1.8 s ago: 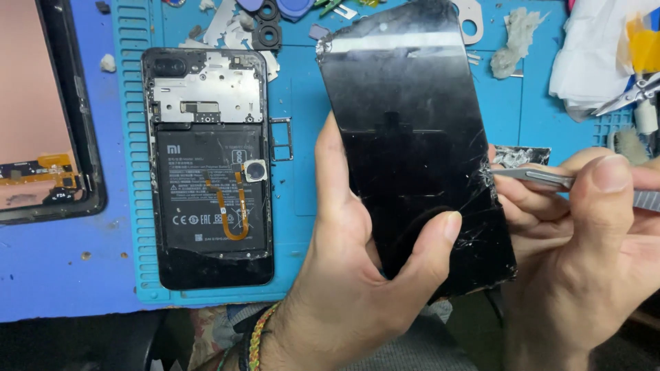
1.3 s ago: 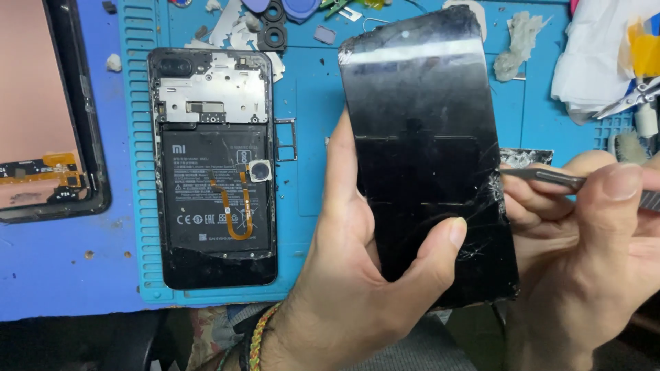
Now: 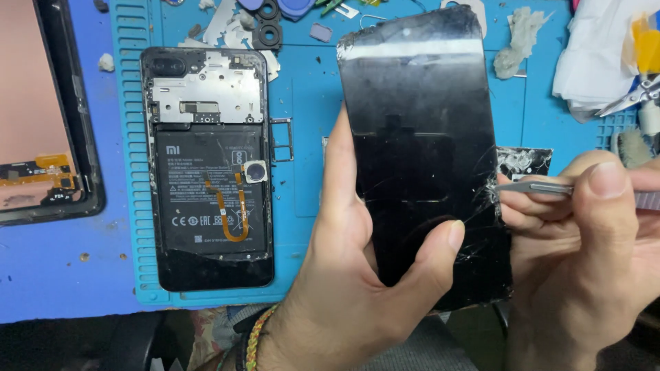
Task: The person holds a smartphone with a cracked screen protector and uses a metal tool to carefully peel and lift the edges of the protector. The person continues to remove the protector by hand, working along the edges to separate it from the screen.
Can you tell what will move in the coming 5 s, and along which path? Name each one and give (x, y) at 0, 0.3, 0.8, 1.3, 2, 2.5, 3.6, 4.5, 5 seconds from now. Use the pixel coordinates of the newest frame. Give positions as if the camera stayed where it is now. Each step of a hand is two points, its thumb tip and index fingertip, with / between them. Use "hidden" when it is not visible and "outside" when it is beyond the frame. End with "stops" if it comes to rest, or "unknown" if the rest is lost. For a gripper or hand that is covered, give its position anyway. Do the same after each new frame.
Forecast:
left hand: (455, 220)/(378, 83) (456, 218)/(381, 76) (456, 218)/(378, 77) (459, 218)/(362, 78) (457, 217)/(384, 82) (457, 216)/(378, 77) (460, 222)/(380, 80) (460, 219)/(389, 78) (464, 222)/(365, 79)
right hand: (609, 172)/(608, 170) (612, 170)/(602, 168) (621, 168)/(586, 172) (612, 165)/(609, 168) (618, 164)/(611, 164) (620, 166)/(618, 166) (619, 168)/(609, 171) (619, 168)/(583, 170) (614, 167)/(611, 168)

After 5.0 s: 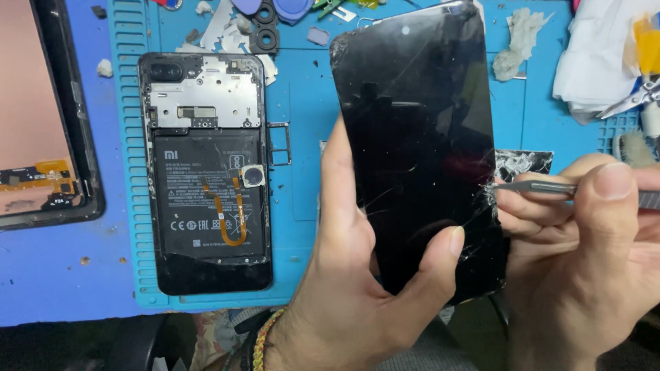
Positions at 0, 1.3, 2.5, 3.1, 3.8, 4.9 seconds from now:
left hand: (459, 228)/(360, 83) (457, 232)/(376, 92) (460, 231)/(369, 91) (457, 235)/(371, 85) (451, 230)/(391, 92) (459, 237)/(371, 104)
right hand: (614, 170)/(611, 172) (618, 174)/(615, 175) (626, 175)/(632, 172) (617, 170)/(616, 170) (619, 177)/(620, 167) (621, 173)/(629, 171)

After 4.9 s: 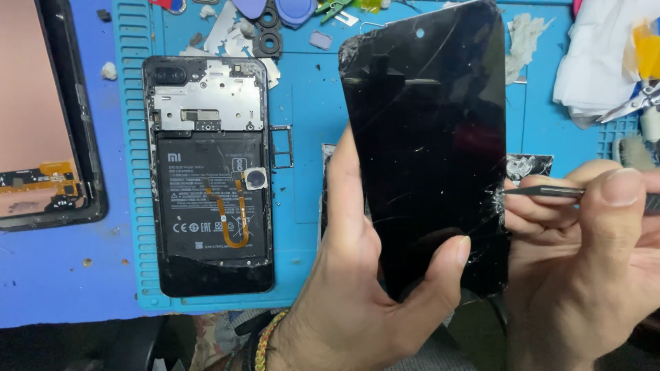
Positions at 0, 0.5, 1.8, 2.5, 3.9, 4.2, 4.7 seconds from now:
black smartphone with cracked screen protector: (433, 158) (433, 168) (432, 170) (429, 158) (437, 175) (435, 172) (432, 169)
metal scalpel tool: (591, 196) (594, 196) (589, 191) (591, 193) (597, 196) (603, 189) (592, 196)
left hand: (462, 239)/(374, 107) (458, 238)/(372, 90) (458, 235)/(386, 89) (470, 238)/(356, 98) (464, 239)/(400, 99) (464, 248)/(389, 100) (462, 246)/(374, 97)
right hand: (622, 177)/(629, 174) (621, 173)/(558, 190) (617, 185)/(613, 177) (621, 174)/(614, 178) (619, 187)/(609, 183) (633, 180)/(568, 178) (621, 181)/(602, 186)

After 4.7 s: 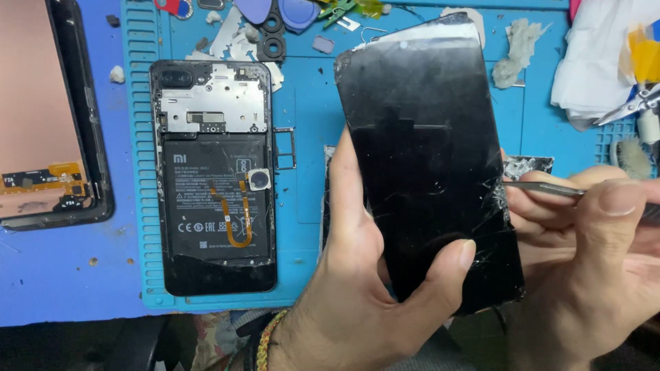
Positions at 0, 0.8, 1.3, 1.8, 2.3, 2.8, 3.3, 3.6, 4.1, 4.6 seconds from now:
black smartphone with cracked screen protector: (433, 168) (442, 173) (438, 173) (436, 180) (437, 183) (434, 187) (448, 181) (427, 181) (426, 181) (417, 173)
metal scalpel tool: (591, 196) (596, 201) (599, 205) (597, 191) (579, 191) outside outside (558, 179) (532, 186) (534, 187)
left hand: (464, 243)/(377, 98) (480, 250)/(390, 89) (486, 265)/(383, 100) (486, 262)/(384, 98) (480, 259)/(385, 101) (473, 242)/(377, 91) (486, 247)/(364, 94) (532, 266)/(382, 91) (532, 270)/(384, 95) (504, 247)/(360, 96)
right hand: (619, 180)/(600, 186) outside/(640, 223) (490, 226)/(508, 188) (511, 184)/(504, 192) (512, 194)/(503, 192) (620, 208)/(594, 206) (623, 213)/(624, 193) (476, 201)/(479, 199) (481, 191)/(467, 202) (492, 195)/(485, 211)

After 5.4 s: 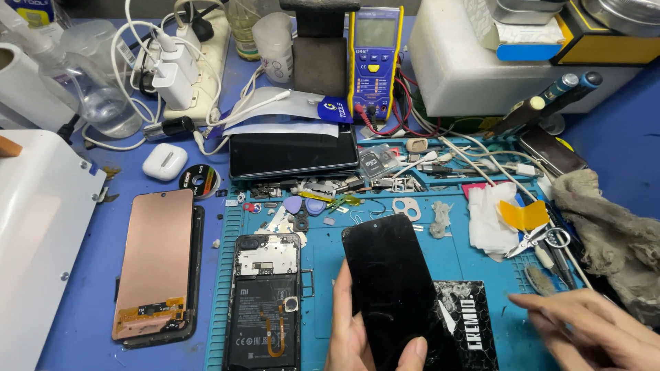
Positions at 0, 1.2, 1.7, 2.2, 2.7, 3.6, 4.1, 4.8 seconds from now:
right hand: (531, 322)/(507, 297) (439, 313)/(447, 326) (446, 312)/(446, 318) (447, 314)/(446, 318) (444, 314)/(441, 317) (443, 313)/(449, 326) (450, 320)/(447, 318) (448, 307)/(442, 308)

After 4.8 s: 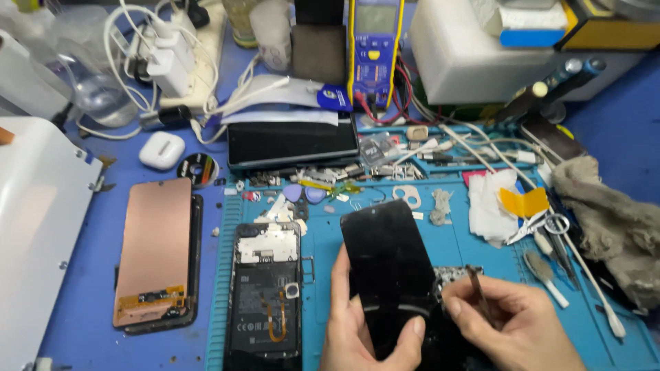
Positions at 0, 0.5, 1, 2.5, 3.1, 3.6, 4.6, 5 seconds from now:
black smartphone with cracked screen protector: (394, 280) (399, 289) (402, 285) (407, 284) (406, 286) (404, 288) stops
metal scalpel tool: (482, 298) (497, 292) (489, 291) (492, 292) (479, 289) (479, 286) (470, 288) (471, 290)
left hand: (421, 313)/(349, 235) (421, 324)/(359, 243) (419, 322)/(363, 243) (419, 324)/(366, 242) (420, 325)/(367, 242) (422, 325)/(362, 244) stops
right hand: (449, 294)/(442, 295) (460, 300)/(453, 293) (456, 294)/(458, 300) (457, 293)/(463, 297) (455, 280)/(463, 311) (456, 284)/(457, 306) (448, 296)/(442, 301) (449, 300)/(436, 286)

